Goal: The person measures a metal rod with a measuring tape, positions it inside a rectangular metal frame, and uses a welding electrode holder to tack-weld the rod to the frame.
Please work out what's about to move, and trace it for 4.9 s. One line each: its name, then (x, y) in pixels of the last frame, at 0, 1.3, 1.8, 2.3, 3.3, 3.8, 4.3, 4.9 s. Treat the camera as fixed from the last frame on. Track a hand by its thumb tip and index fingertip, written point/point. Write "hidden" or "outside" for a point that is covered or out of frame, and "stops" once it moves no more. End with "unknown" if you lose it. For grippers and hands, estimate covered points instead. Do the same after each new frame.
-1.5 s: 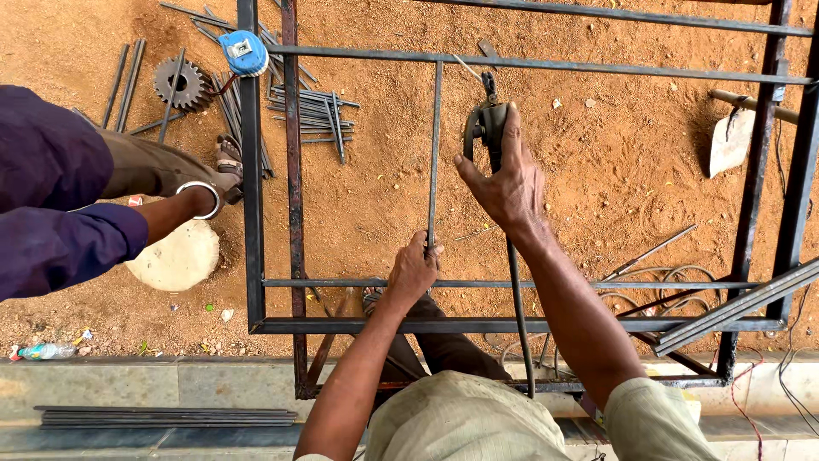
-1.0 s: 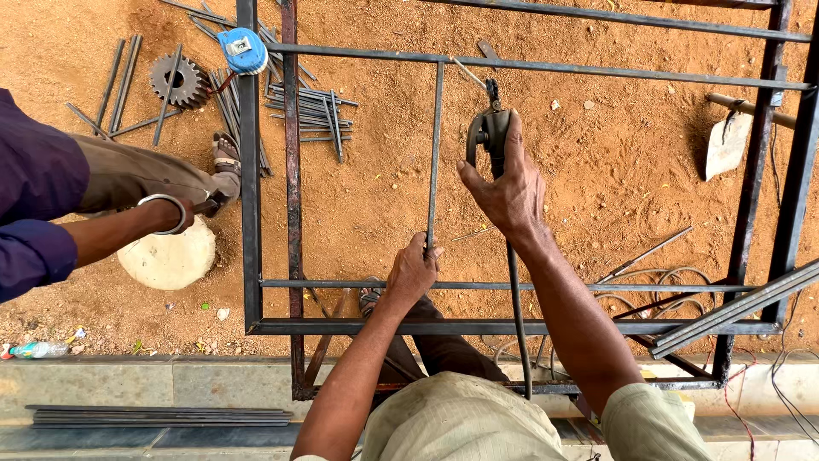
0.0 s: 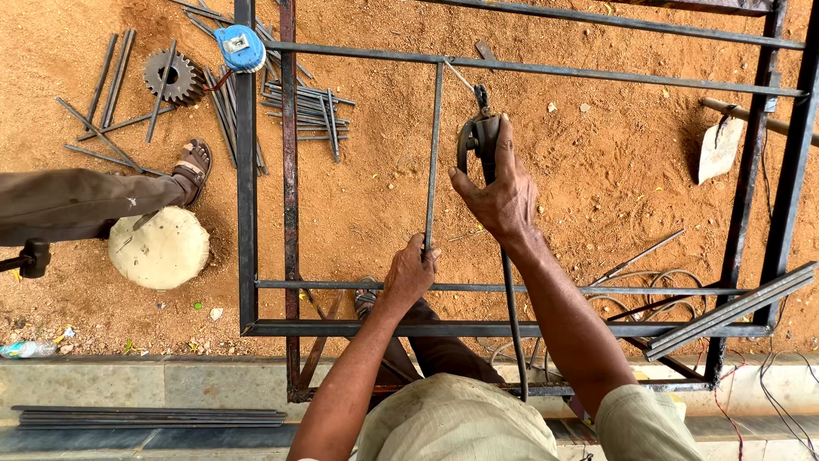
black welding electrode holder: (481, 141) (481, 144) (477, 146) (477, 147) (479, 152) (475, 150) (495, 151) (615, 266)
right hand: (454, 175)/(513, 118) (458, 179)/(510, 117) (455, 179)/(507, 117) (456, 183)/(506, 120) (455, 186)/(503, 125) (454, 185)/(502, 123) (465, 182)/(525, 128) (567, 273)/(628, 244)

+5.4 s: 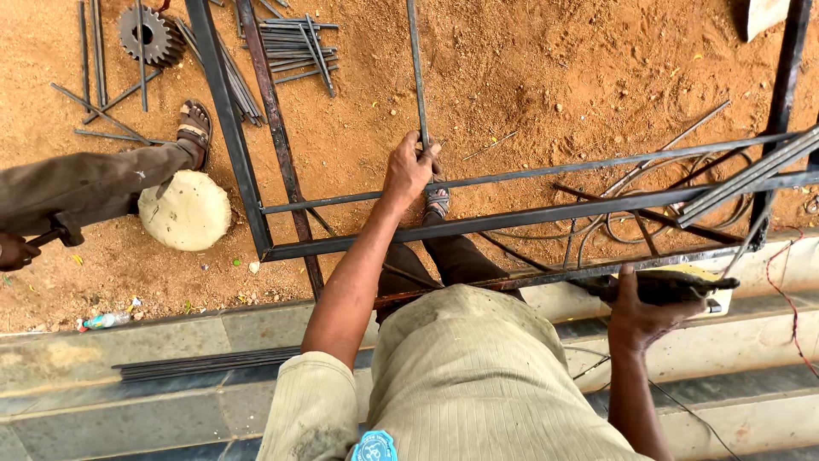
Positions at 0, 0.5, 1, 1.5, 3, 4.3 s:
black welding electrode holder: (663, 287) (627, 283) (636, 246) (636, 232) (636, 265) (636, 265)
thin grey metal rod: (417, 64) (425, 49) (441, 8) (442, 0) (449, 13) (465, 70)
left hand: (438, 147)/(434, 145) (445, 169)/(426, 141) (449, 131)/(435, 118) (443, 113)/(429, 99) (447, 127)/(442, 115) (461, 179)/(447, 184)
right hand: (628, 274)/(695, 288) (612, 251)/(642, 294) (616, 210)/(649, 255) (613, 194)/(636, 232) (544, 241)/(561, 231) (544, 212)/(553, 199)

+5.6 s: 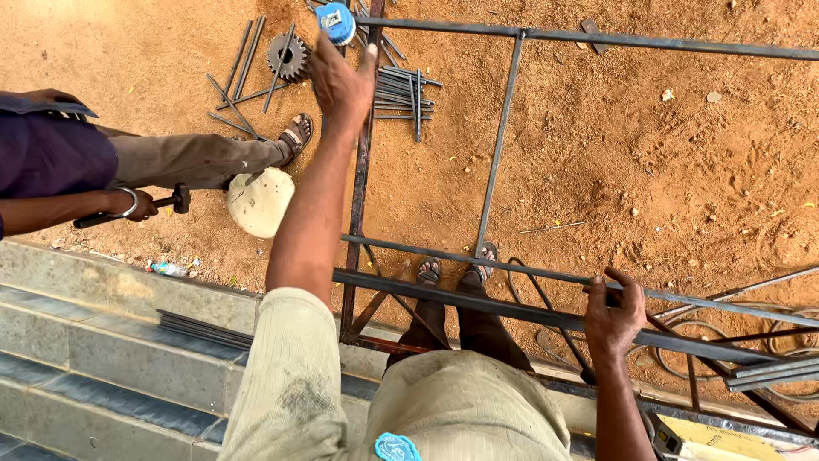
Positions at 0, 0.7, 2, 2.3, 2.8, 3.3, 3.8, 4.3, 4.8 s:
blue measuring tape: (335, 23) (444, 191) (617, 255) (626, 254) (641, 255) (648, 256) (656, 254) (665, 257) (674, 258)
thin grey metal rod: (499, 143) (499, 143) (499, 143) (499, 143) (499, 143) (518, 201) (524, 196) (529, 197) (533, 195)
left hand: (373, 59)/(326, 38) (453, 209)/(443, 184) (370, 210)/(374, 210) (371, 207)/(378, 209) (477, 255)/(471, 240) (493, 249)/(493, 247) (494, 248)/(494, 250) (499, 251)/(497, 251) (501, 253)/(498, 252)
right hand: (598, 280)/(607, 271) (463, 261)/(490, 203) (614, 256)/(620, 251) (615, 255)/(620, 252) (618, 259)/(624, 255) stops

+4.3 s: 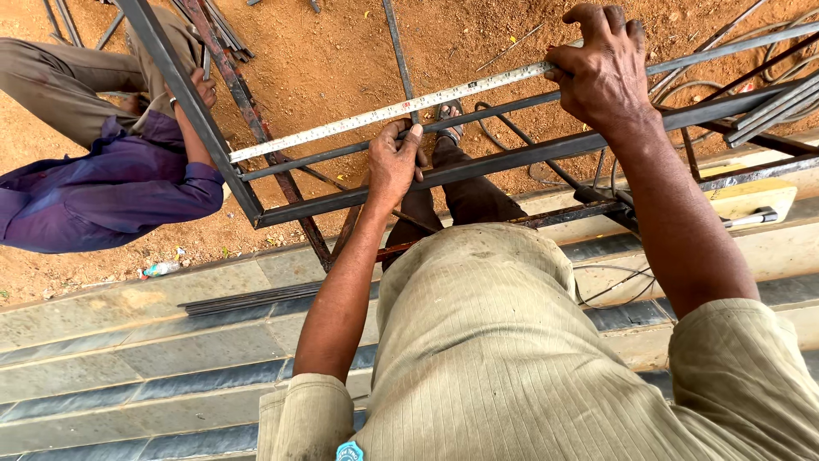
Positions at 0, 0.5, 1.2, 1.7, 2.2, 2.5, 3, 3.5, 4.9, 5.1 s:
blue measuring tape: (573, 59) (576, 58) outside outside outside outside outside outside (602, 77) (603, 82)
thin grey metal rod: (399, 51) (404, 46) outside outside outside outside outside outside (410, 45) (421, 48)
left hand: (419, 128)/(420, 128) (423, 129)/(422, 128) (424, 146)/(423, 147) (427, 150)/(427, 151) (423, 146)/(424, 151) (421, 149)/(422, 152) (419, 150)/(420, 153) (419, 144)/(419, 145) (439, 136)/(435, 140) (437, 151)/(419, 135)
right hand: (549, 73)/(555, 70) (554, 72)/(558, 70) outside outside outside outside outside outside (587, 99)/(589, 88) (582, 103)/(582, 95)

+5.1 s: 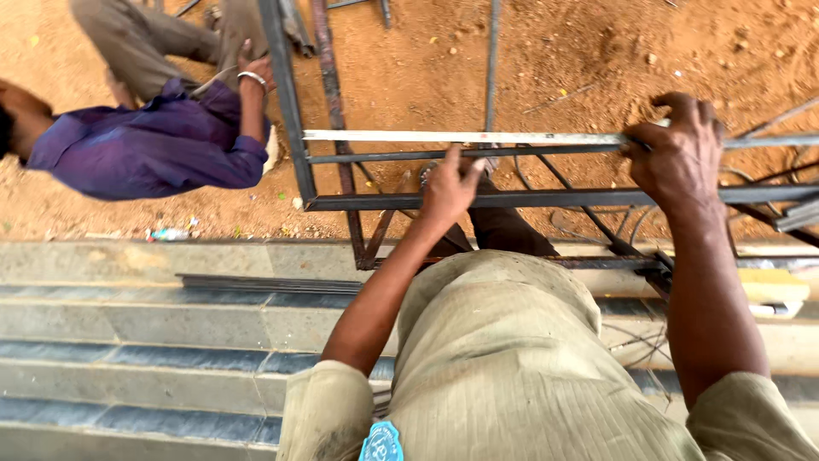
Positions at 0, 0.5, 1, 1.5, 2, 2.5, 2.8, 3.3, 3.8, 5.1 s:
blue measuring tape: (653, 133) (656, 113) (662, 106) (652, 111) (649, 109) (650, 110) (649, 111) (649, 112) (636, 169) (414, 187)
left hand: (481, 164)/(465, 145) (470, 90)/(465, 85) (483, 36)/(481, 36) (483, 72)/(478, 66) (491, 76)/(483, 85) stops
right hand: (628, 148)/(630, 141) (622, 129)/(624, 125) (640, 121)/(635, 119) (626, 129)/(626, 125) (625, 129)/(624, 122) (623, 128)/(624, 122) (624, 132)/(624, 124) (622, 132)/(623, 124) (600, 180)/(595, 173) (406, 194)/(416, 157)

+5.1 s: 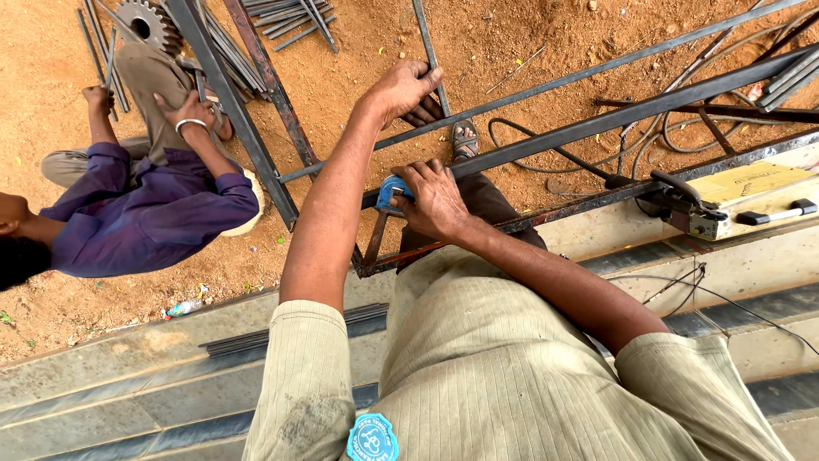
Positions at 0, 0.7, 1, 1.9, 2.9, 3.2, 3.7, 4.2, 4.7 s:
black welding electrode holder: (671, 199) (671, 199) (674, 204) (598, 284) (507, 247) stops
blue measuring tape: (394, 195) (387, 210) stops
thin grey metal rod: (429, 51) (426, 43) (424, 43) (424, 50) (429, 67) stops
left hand: (439, 70)/(437, 84) (436, 69)/(435, 78) (436, 70)/(435, 81) (429, 48)/(428, 58) (414, 27)/(411, 37) stops
right hand: (395, 205)/(393, 168) (632, 200)/(638, 204) (647, 192)/(652, 197) (545, 284)/(628, 237) (495, 262)/(540, 196) stops

